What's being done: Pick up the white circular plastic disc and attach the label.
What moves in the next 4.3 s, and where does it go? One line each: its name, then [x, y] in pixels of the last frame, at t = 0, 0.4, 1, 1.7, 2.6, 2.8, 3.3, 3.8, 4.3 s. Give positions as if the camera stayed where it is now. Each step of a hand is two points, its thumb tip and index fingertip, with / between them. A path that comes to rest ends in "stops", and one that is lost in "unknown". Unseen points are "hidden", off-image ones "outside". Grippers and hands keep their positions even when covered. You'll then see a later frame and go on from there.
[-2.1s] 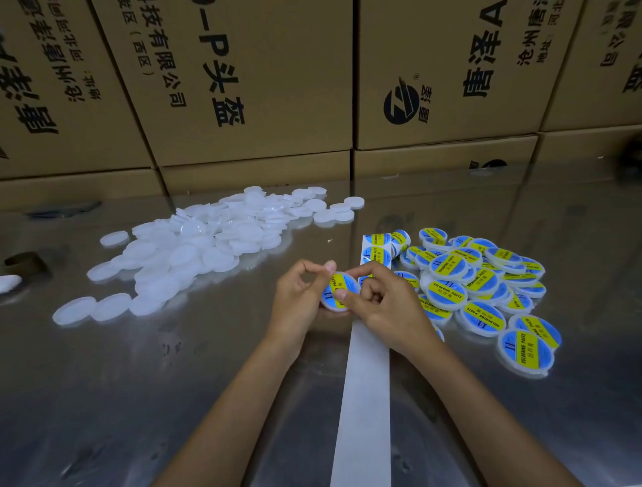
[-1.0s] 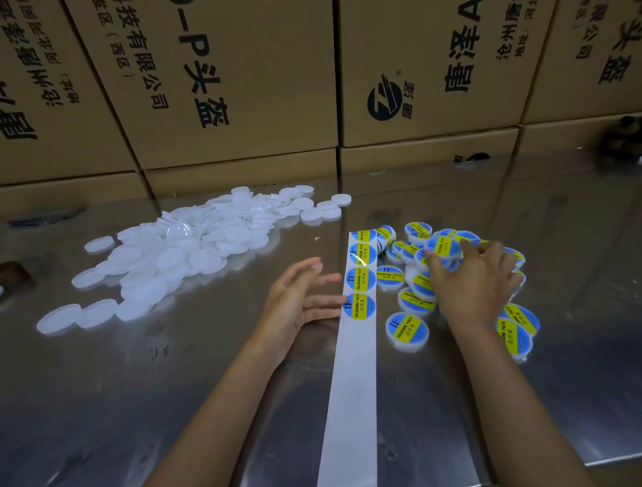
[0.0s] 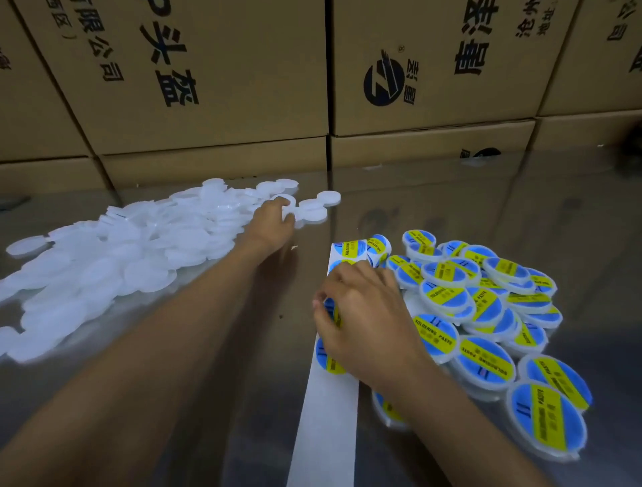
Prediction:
white plastic disc: [291, 214] [294, 214] [295, 248] [291, 298] [268, 291] [277, 294] [290, 294] [287, 286] [310, 301]
round blue-yellow label: [332, 355] [332, 355] [332, 355] [322, 366] [298, 282] [293, 284] [296, 290] [291, 284] [313, 299]
left hand: [287, 215]/[288, 207] [294, 217]/[287, 199] [304, 258]/[295, 240] [292, 298]/[300, 295] [268, 292]/[279, 255] [262, 285]/[285, 259] [273, 289]/[298, 257] [269, 284]/[292, 254] [311, 315]/[319, 267]
right hand: [321, 297]/[325, 305] [319, 299]/[325, 308] [327, 304]/[327, 308] [320, 363]/[320, 342] [300, 283]/[307, 270] [289, 286]/[302, 272] [294, 295]/[304, 279] [272, 299]/[308, 265] [328, 268]/[338, 293]

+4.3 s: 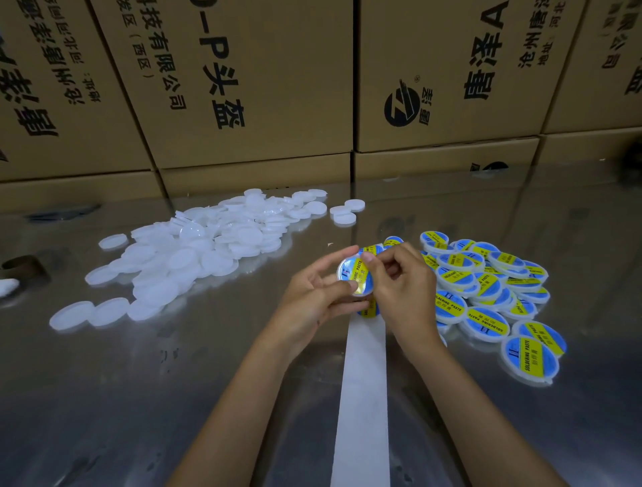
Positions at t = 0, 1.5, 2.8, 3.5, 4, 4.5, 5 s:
white plastic disc: [356, 275] [349, 275] [455, 284] stops
white plastic disc: [344, 218] [344, 218] [344, 218] [344, 214] [308, 259] [334, 273] [338, 277]
round blue-yellow label: [356, 275] [349, 275] [455, 283] stops
round blue-yellow label: [366, 297] [366, 297] [366, 297] [366, 297] [366, 297] [353, 327] [357, 305]
label roll with long white backing strip: [365, 353] [365, 353] [365, 353] [365, 353] [352, 361] [355, 373] [354, 367]
left hand: [357, 286]/[361, 251] [338, 269]/[344, 257] [327, 231]/[329, 220] [332, 214]/[335, 213] [307, 257]/[309, 252] [332, 268]/[336, 270] [331, 277]/[342, 273]
right hand: [367, 253]/[375, 271] [353, 264]/[347, 251] [359, 280]/[353, 279] [360, 284]/[355, 283] [357, 309]/[349, 287] [352, 327]/[346, 300] [358, 302]/[359, 295]

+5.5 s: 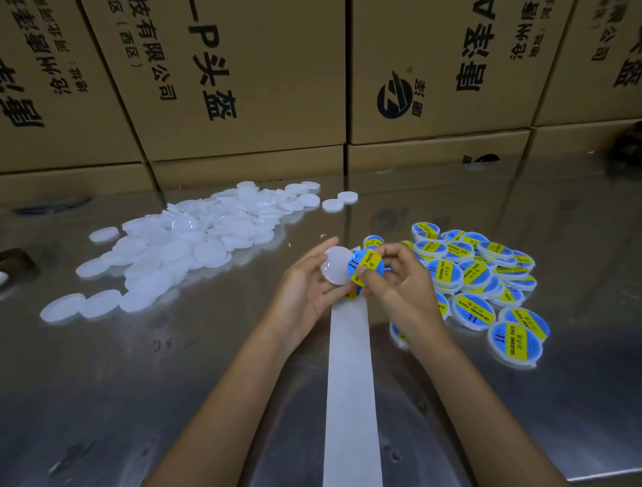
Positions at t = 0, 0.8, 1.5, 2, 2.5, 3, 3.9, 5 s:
white plastic disc: [338, 265] [354, 265] [365, 271] [359, 268] [356, 270] [346, 275] [433, 257] [431, 261]
round blue-yellow label: [366, 267] [354, 266] [365, 271] [359, 268] [356, 270] [346, 275] [433, 256] [431, 260]
left hand: [328, 258]/[340, 241] [340, 261]/[357, 243] [351, 263]/[373, 244] [345, 265]/[362, 248] [346, 262]/[359, 249] [349, 268]/[350, 256] [314, 265]/[320, 249] [238, 233]/[237, 229]
right hand: [359, 268]/[371, 258] [346, 270]/[384, 229] [355, 257]/[377, 268] [358, 258]/[368, 263] [370, 257]/[365, 257] [364, 263]/[354, 254] [453, 260]/[461, 245] [366, 272]/[359, 267]

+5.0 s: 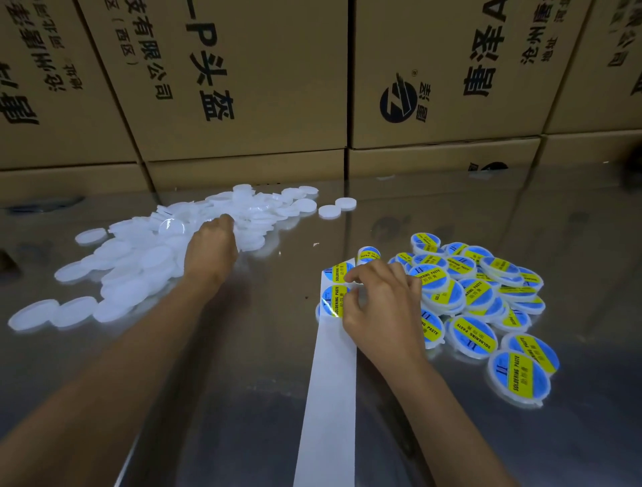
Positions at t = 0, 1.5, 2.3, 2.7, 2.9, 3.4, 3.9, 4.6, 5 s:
white plastic disc: [225, 221] [310, 282] [312, 280] [312, 285] [313, 284] [325, 270] [344, 277] [350, 284] [331, 288]
round blue-yellow label: [336, 301] [336, 301] [316, 337] [319, 331] [322, 316] [344, 281] [343, 282] [346, 287] [327, 290]
label roll with long white backing strip: [334, 362] [325, 370] [325, 377] [322, 376] stops
left hand: [225, 239]/[224, 235] [305, 276]/[304, 277] [305, 277]/[304, 275] [304, 278]/[306, 277] [306, 277]/[306, 275] [310, 273]/[322, 251] [328, 278]/[340, 256] [332, 282]/[349, 262] [329, 275]/[324, 271]
right hand: [356, 288]/[349, 282] [350, 315]/[334, 297] [324, 317]/[320, 304] [327, 313]/[321, 307] [337, 302]/[335, 301] [348, 276]/[359, 268] [344, 276]/[357, 268] [341, 269]/[366, 283] [328, 277]/[340, 278]

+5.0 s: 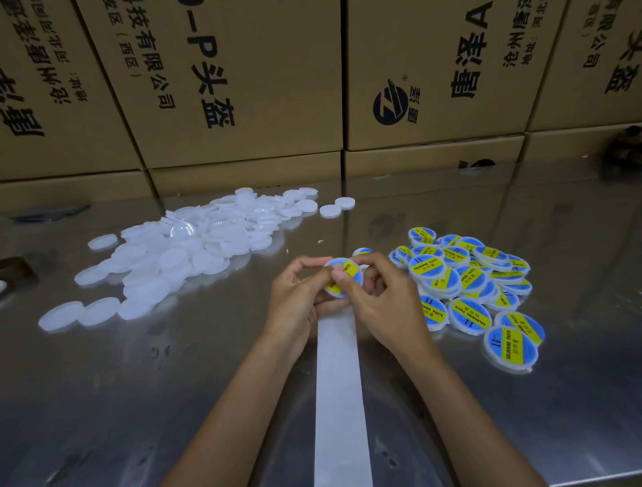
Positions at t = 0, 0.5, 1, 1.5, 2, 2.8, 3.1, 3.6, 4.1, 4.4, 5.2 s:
white plastic disc: [342, 277] [351, 276] [332, 282] [390, 257] [420, 237] [433, 262] stops
round blue-yellow label: [342, 277] [351, 276] [332, 282] [390, 257] [420, 236] [433, 261] stops
round blue-yellow label: [338, 283] [338, 283] [338, 283] [338, 283] [336, 281] [307, 262] [309, 262] [321, 272] [331, 293] [330, 293] [336, 286]
label roll with long white backing strip: [337, 353] [337, 353] [337, 353] [337, 353] [338, 352] [309, 337] [309, 337] [318, 340] [334, 354] [331, 355] [335, 345]
left hand: [340, 266]/[335, 263] [354, 282]/[353, 254] [330, 263]/[328, 266] [327, 274]/[327, 245] [334, 276]/[322, 271] [303, 268]/[301, 257] [304, 268]/[301, 253] [315, 278]/[311, 261] [303, 292]/[317, 284] [230, 248]/[228, 232] [244, 236]/[247, 233]
right hand: [339, 267]/[349, 268] [370, 260]/[362, 266] [329, 285]/[337, 265] [403, 255]/[402, 242] [416, 251]/[419, 228] [348, 259]/[349, 254] [361, 274]/[367, 250] [391, 247]/[392, 228] [333, 300]/[330, 292] [331, 302]/[329, 298] [348, 274]/[344, 276]

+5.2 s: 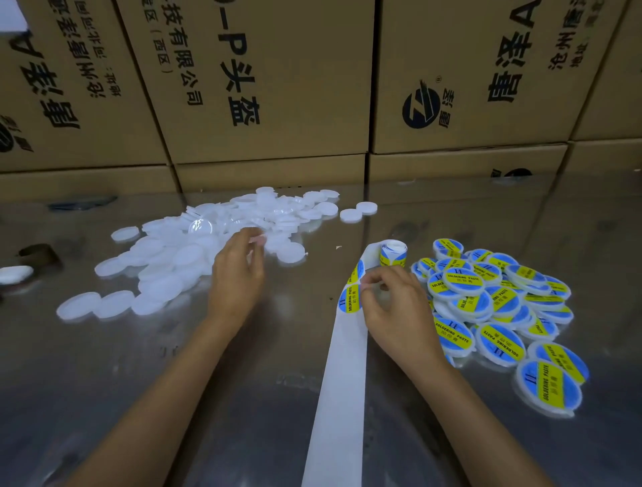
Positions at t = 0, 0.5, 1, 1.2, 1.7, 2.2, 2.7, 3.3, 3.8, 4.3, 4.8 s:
white plastic disc: [255, 242] [348, 276] [322, 277] [325, 276] [331, 282] [325, 281] [324, 269] [364, 276] [366, 273] [373, 283] [364, 279]
round blue-yellow label: [352, 298] [352, 303] [354, 303] [360, 307] [357, 311] [345, 311] [369, 278] [366, 276] [366, 273] [373, 283] [364, 279]
label roll with long white backing strip: [347, 362] [346, 364] [364, 365] [377, 370] [380, 376] [371, 375] [365, 366] stops
left hand: [260, 237]/[263, 234] [348, 277]/[350, 247] [322, 280]/[329, 256] [326, 281]/[333, 257] [347, 295]/[337, 266] [342, 294]/[329, 264] [314, 262]/[330, 246] [347, 274]/[366, 251] [349, 274]/[364, 250] [353, 281]/[376, 260] [347, 276]/[367, 257]
right hand: [366, 285]/[362, 287] [367, 273]/[364, 283] [358, 299]/[345, 272] [358, 301]/[350, 284] [353, 303]/[344, 294] [349, 301]/[344, 299] [365, 279]/[383, 267] [359, 280]/[381, 262] [345, 277]/[378, 261] [386, 255]/[390, 277] [373, 261]/[380, 274]

